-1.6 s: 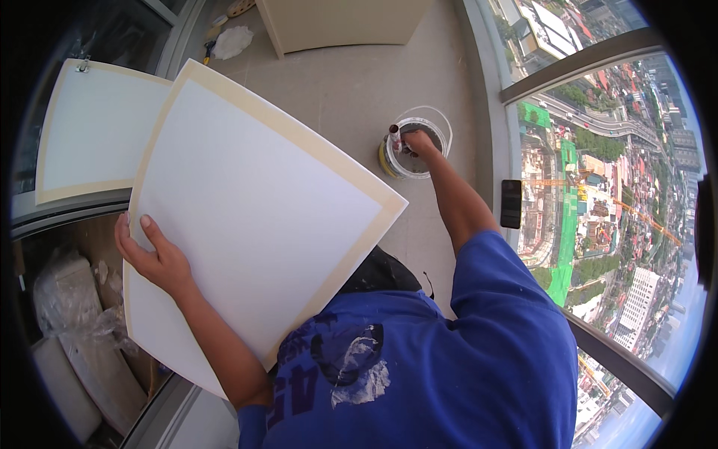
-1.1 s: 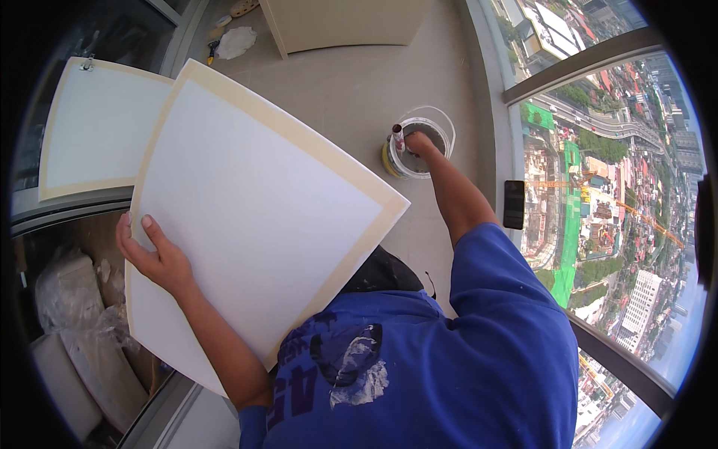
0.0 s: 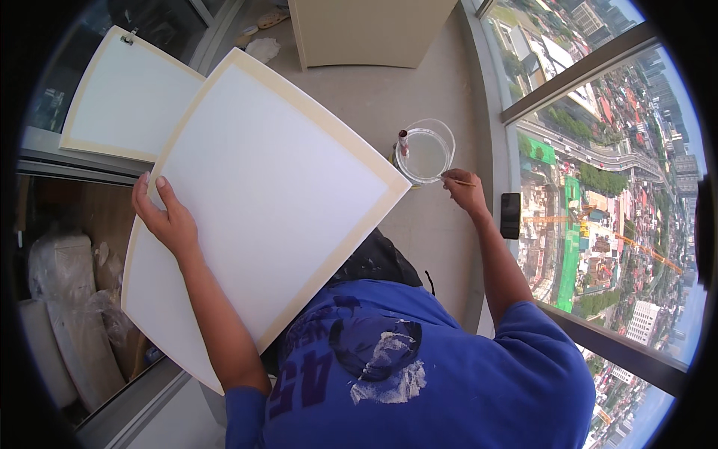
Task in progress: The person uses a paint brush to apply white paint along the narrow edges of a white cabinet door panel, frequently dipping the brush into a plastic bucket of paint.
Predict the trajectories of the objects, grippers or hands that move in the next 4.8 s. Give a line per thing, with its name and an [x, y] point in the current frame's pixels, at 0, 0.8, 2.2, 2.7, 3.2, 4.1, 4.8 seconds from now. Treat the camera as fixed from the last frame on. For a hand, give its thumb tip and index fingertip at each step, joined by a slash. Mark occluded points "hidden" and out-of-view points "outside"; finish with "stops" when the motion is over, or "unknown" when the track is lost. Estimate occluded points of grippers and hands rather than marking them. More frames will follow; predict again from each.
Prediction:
white cabinet door panel with taped edges: [252, 208] [248, 197] [247, 172] stops
thin wooden paint brush: [451, 180] [387, 48] [323, 19] [323, 20] [330, 22] [333, 28] [328, 24]
left hand: [159, 178]/[147, 173] [162, 192]/[145, 185] stops
right hand: [447, 179]/[444, 177] [370, 50]/[362, 47] [300, 34]/[294, 39] [301, 39]/[295, 43] [307, 43]/[303, 48] [310, 49]/[305, 53] [304, 45]/[298, 48]

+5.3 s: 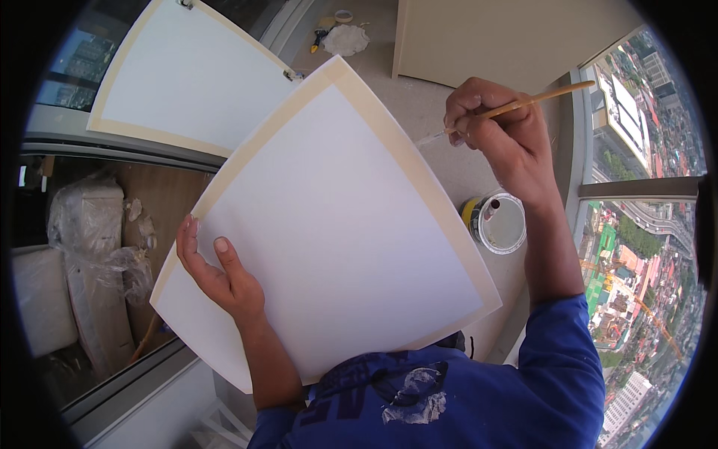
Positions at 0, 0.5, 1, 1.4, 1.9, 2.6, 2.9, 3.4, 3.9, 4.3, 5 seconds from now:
white cabinet door panel with taped edges: [329, 235] [331, 235] [332, 236] [335, 236] [335, 235] [331, 233] [330, 244] [325, 247] [311, 254] [312, 249] [304, 244]
thin wooden paint brush: [505, 109] [472, 74] [493, 107] [503, 110] [507, 105] [510, 124] [553, 180] [498, 215] [492, 208] [525, 235] [524, 261]
left hand: [214, 241]/[194, 219] [215, 240]/[193, 219] [220, 237]/[198, 218] [221, 236]/[200, 214] [223, 234]/[200, 216] [219, 236]/[199, 215] [215, 234]/[195, 214] [208, 232]/[189, 215] [197, 235]/[182, 221] [161, 202]/[149, 193] [166, 181]/[157, 177]
right hand: [471, 126]/[461, 129] [437, 85]/[423, 91] [456, 123]/[444, 127] [468, 120]/[457, 122] [473, 121]/[463, 125] [478, 140]/[469, 144] [533, 179]/[527, 181] [489, 208]/[486, 211] [483, 202]/[482, 207] [518, 228]/[512, 226] [517, 258]/[513, 255]

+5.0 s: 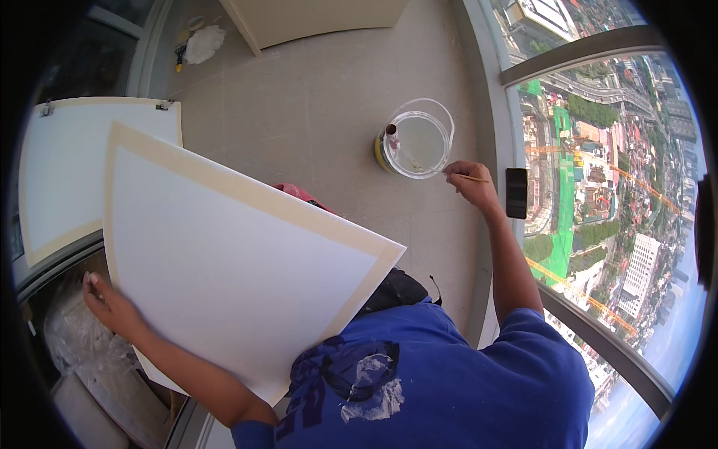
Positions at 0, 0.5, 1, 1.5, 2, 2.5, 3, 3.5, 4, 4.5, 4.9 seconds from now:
white cabinet door panel with taped edges: [227, 260] [223, 265] [216, 267] [205, 263] [194, 266] [189, 271] [186, 277] [186, 270] [185, 267] stops
thin wooden paint brush: [462, 175] [475, 172] [468, 178] [477, 149] [182, 21] [139, 33] [136, 39] [143, 34] stops
left hand: [91, 275]/[88, 274] [87, 273]/[86, 272] [87, 248]/[102, 254] [92, 234]/[102, 239] [98, 235]/[94, 232] [100, 234]/[93, 229] [96, 237]/[89, 234] stops
right hand: [451, 175]/[447, 173] [464, 166]/[458, 165] [454, 174]/[450, 172] [462, 147]/[459, 143] [167, 51]/[161, 45] [126, 68]/[124, 72] [124, 77]/[123, 79] [130, 72]/[129, 73] stops

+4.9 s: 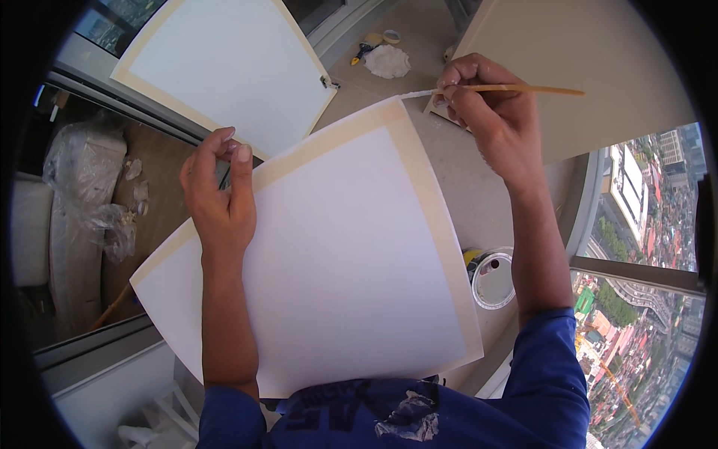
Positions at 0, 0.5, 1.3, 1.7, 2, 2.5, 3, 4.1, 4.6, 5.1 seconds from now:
thin wooden paint brush: [492, 88] [492, 90] [508, 101] [493, 83] [492, 82] [495, 91] [507, 102] [502, 108] [504, 108] [504, 113]
right hand: [454, 95]/[446, 94] [455, 96]/[445, 96] [471, 110]/[464, 110] [451, 88]/[444, 92] [449, 89]/[444, 89] [454, 98]/[445, 94] [467, 117]/[461, 118] [461, 119]/[454, 116] [466, 118]/[461, 121] [459, 119]/[455, 116]

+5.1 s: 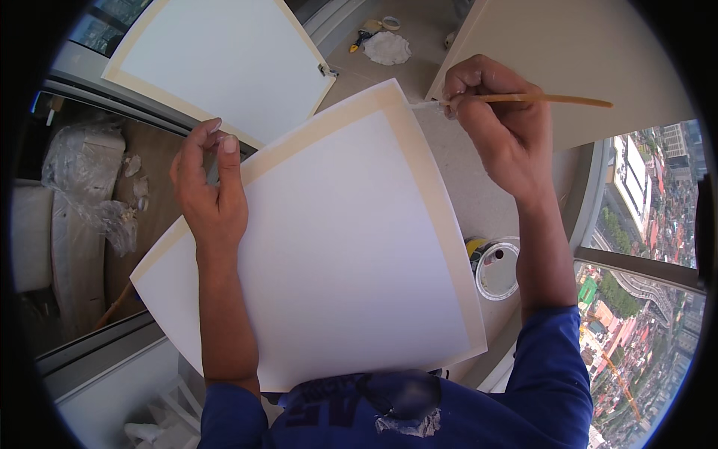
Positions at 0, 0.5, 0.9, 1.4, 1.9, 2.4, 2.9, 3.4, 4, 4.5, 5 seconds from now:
white cabinet door panel with taped edges: [323, 251] [325, 252] [326, 252] [325, 252] [325, 254] [323, 262] [322, 263] [325, 264] [317, 272] [322, 261] [325, 259]
thin wooden paint brush: [510, 98] [508, 88] [520, 124] [516, 107] [545, 268] [494, 256] [507, 267] [504, 314] [531, 214] [515, 116] [515, 114]
left hand: [231, 139]/[219, 123] [232, 138]/[220, 123] [232, 139]/[220, 123] [228, 138]/[217, 123] [207, 137]/[202, 125] [208, 132]/[197, 121] [205, 136]/[194, 126] [212, 134]/[201, 124] [217, 145]/[206, 133] [222, 142]/[209, 128] [221, 142]/[210, 128]
right hand: [462, 103]/[457, 100] [457, 97]/[452, 95] [475, 134]/[468, 131] [468, 115]/[459, 110] [530, 260]/[530, 259] [488, 248]/[484, 248] [500, 265]/[498, 260] [500, 310]/[500, 304] [518, 211]/[514, 204] [482, 119]/[464, 114] [481, 124]/[466, 121]

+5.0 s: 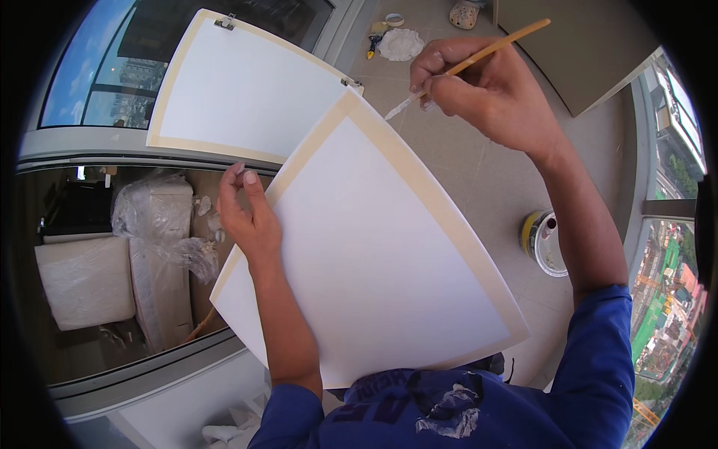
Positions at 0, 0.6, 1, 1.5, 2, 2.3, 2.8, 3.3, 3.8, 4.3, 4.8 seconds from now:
white cabinet door panel with taped edges: [362, 253] [362, 251] [363, 252] [364, 252] [364, 252] [365, 256] [365, 257] [364, 258] [364, 259] [366, 261] [350, 268]
thin wooden paint brush: [466, 64] [459, 59] [458, 62] [470, 72] [452, 56] [485, 92] [501, 107] [486, 90] [503, 104] [556, 138] [510, 284]
left hand: [250, 173]/[242, 164] [251, 173]/[242, 165] [250, 173]/[242, 164] [250, 172]/[241, 163] [251, 172]/[243, 163] [249, 172]/[241, 164] [250, 170]/[241, 163] [249, 170]/[241, 163] [250, 171]/[241, 164] [248, 165]/[262, 168] [229, 162]/[253, 174]
right hand: [435, 88]/[421, 91] [431, 88]/[422, 92] [430, 90]/[422, 97] [442, 100]/[436, 105] [418, 82]/[408, 88] [445, 118]/[440, 122] [461, 130]/[457, 135] [446, 111]/[441, 118] [466, 131]/[459, 135] [534, 146]/[520, 148] [510, 276]/[488, 268]

